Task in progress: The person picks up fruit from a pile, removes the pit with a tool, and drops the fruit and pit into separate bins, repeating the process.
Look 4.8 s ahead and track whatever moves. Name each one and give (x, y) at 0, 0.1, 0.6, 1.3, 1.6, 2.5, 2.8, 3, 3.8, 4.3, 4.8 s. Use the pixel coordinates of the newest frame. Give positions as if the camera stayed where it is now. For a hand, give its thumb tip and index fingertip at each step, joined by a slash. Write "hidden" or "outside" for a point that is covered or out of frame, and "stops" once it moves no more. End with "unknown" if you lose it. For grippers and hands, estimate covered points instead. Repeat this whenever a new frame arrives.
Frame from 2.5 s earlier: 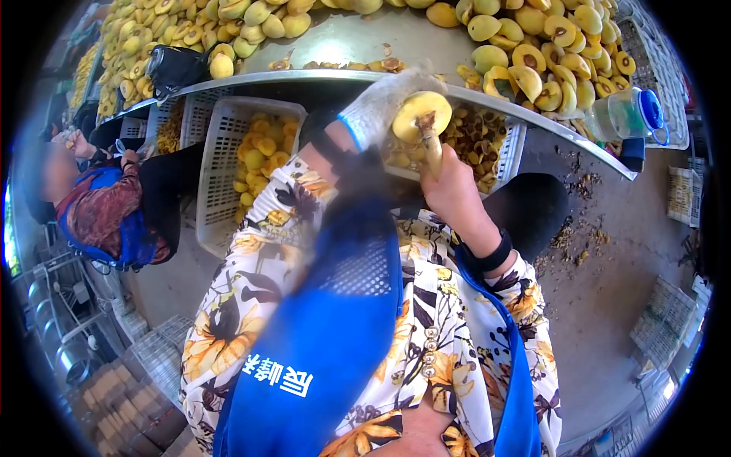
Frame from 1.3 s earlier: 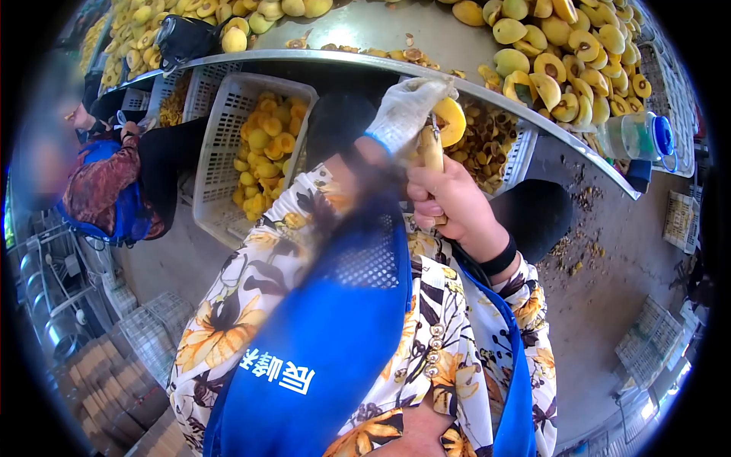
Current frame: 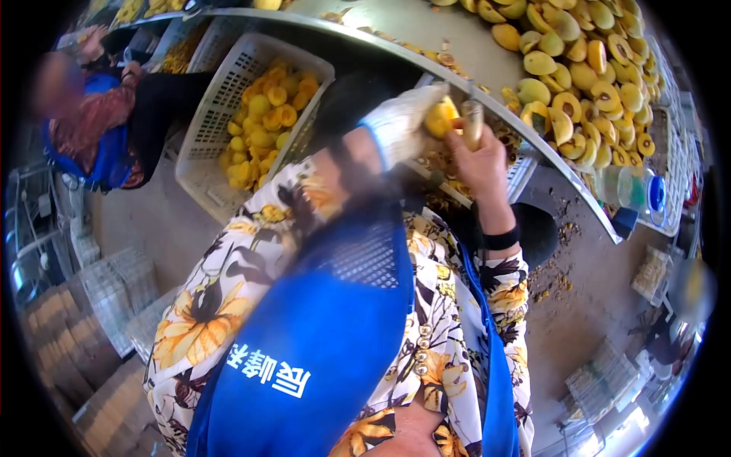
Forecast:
wooden-handled pitting tool: (472, 123) (469, 131) (511, 171) (553, 151) (515, 137) (476, 155) (466, 156) (458, 162) (455, 170) (491, 185) (493, 146)
yellow peach half: (441, 117) (395, 97) hidden hidden hidden hidden hidden hidden hidden hidden hidden
yellow peach half with dark patch: (536, 118) (536, 118) (539, 118) (520, 136) (481, 142) (459, 118) (471, 125) (466, 133) (335, 82) hidden hidden
greenish-yellow peach half: (533, 91) (533, 91) (533, 91) (533, 91) (533, 91) (533, 91) (533, 91) (533, 91) (533, 91) (516, 92) (489, 93)
left hand: (444, 96)/(449, 93) (383, 77)/(395, 77) (534, 110)/(524, 88) (538, 139)/(529, 112) (497, 124)/(505, 129) (455, 85)/(467, 91) (477, 112)/(475, 100) (474, 129)/(476, 109) (335, 54)/(338, 55) (549, 109)/(553, 93) (499, 68)/(504, 79)
right hand: (449, 131)/(454, 126) (450, 139)/(457, 128) (493, 175)/(499, 166) (536, 148)/(553, 143) (504, 142)/(508, 147) (458, 159)/(475, 161) (447, 165)/(461, 169) (446, 169)/(456, 171) (452, 179)/(460, 175) (488, 197)/(495, 174) (481, 157)/(493, 162)

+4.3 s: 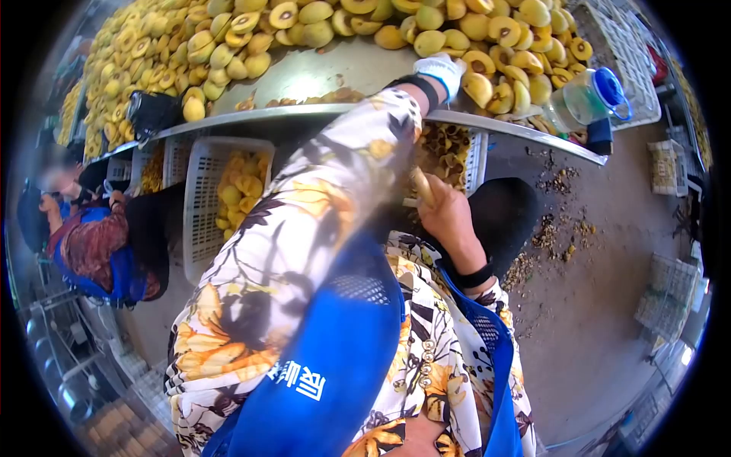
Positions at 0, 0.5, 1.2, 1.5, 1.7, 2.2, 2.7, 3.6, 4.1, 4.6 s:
wooden-handled pitting tool: (421, 184) (401, 150) (434, 132) (391, 153) (387, 157) (389, 169) (384, 166) (364, 173) (354, 176) (393, 141)
greenish-yellow peach half: (409, 88) (369, 107) (400, 141) (362, 132) (366, 135) (376, 148) (378, 129) (369, 147) (366, 150) (331, 140)
left hand: (455, 80)/(453, 62) (353, 84)/(374, 87) (387, 145)/(390, 118) (367, 125)/(353, 103) (377, 128)/(359, 105) (384, 139)/(381, 124) (381, 113)/(382, 110) (361, 118)/(371, 127) (352, 120)/(366, 126) (336, 126)/(335, 121)
right hand: (424, 196)/(420, 173) (394, 166)/(410, 163) (406, 145)/(414, 131) (375, 164)/(392, 160) (379, 175)/(395, 171) (390, 190)/(398, 183) (369, 184)/(371, 182) (352, 197)/(354, 193) (341, 200)/(344, 193) (367, 157)/(373, 154)

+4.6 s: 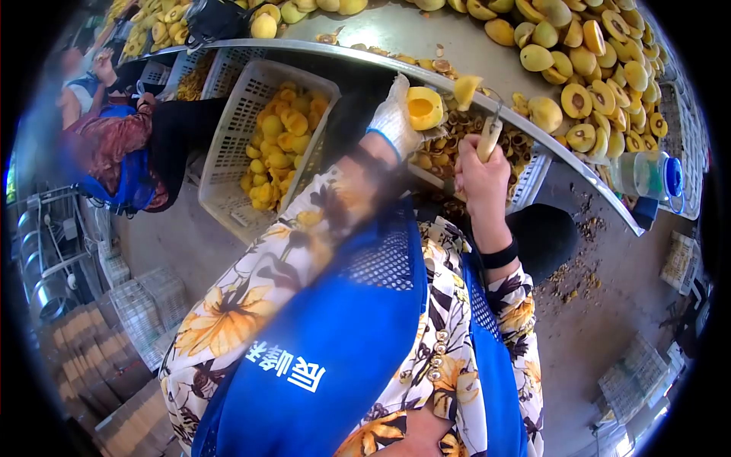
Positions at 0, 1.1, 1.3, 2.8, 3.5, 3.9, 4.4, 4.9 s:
wooden-handled pitting tool: (489, 137) (486, 119) (477, 121) (503, 189) (520, 146) (490, 144) (472, 156) (460, 160)
greenish-yellow peach half: (425, 109) (463, 127) (457, 130) hidden hidden hidden hidden hidden
yellow peach half: (545, 113) (545, 113) (545, 113) (553, 89) (480, 134) (445, 114) (466, 126) (454, 129)
left hand: (437, 98)/(431, 90) (452, 123)/(457, 111) (447, 119)/(446, 108) (557, 104)/(549, 88) (476, 136)/(479, 104) (434, 93)/(439, 87) (457, 103)/(469, 95) (450, 94)/(472, 103)
right hand: (459, 142)/(463, 141) (470, 133)/(477, 140) (458, 134)/(467, 138) (498, 199)/(508, 185) (494, 138)/(483, 138) (470, 157)/(481, 144) (455, 170)/(469, 174) (448, 178)/(461, 176)

